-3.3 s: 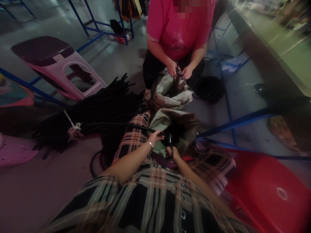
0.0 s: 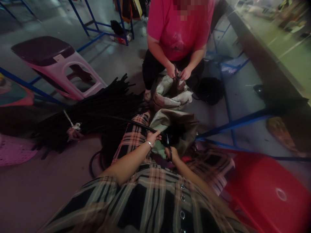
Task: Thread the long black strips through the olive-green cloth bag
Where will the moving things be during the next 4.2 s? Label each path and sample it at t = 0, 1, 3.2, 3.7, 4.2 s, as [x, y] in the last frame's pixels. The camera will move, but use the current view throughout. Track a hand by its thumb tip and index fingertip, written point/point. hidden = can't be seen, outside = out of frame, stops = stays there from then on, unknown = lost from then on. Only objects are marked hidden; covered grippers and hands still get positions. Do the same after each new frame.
left hand: [161, 131]/[158, 131] [161, 131]/[159, 131] [164, 134]/[161, 134] [163, 133]/[161, 132] [165, 136]/[162, 134]

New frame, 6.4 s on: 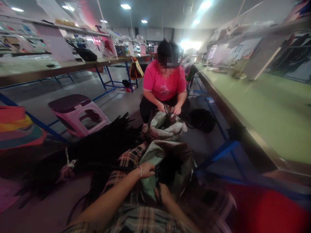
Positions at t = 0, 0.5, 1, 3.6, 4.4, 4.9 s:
long black strip: [117, 168] [113, 173] [117, 173] [114, 174] [117, 174] [119, 174]

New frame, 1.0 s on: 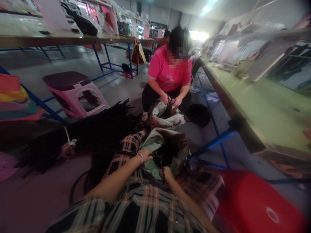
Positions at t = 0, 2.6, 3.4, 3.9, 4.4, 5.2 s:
long black strip: [121, 152] [119, 153] [122, 153] [124, 153] [122, 153] [114, 156]

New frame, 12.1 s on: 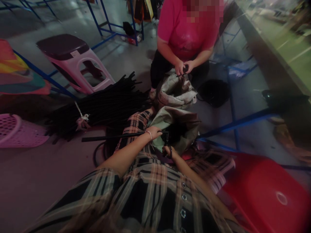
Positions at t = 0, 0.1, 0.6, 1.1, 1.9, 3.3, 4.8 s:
long black strip: [123, 136] [124, 136] [125, 135] [127, 132] [130, 132] stops

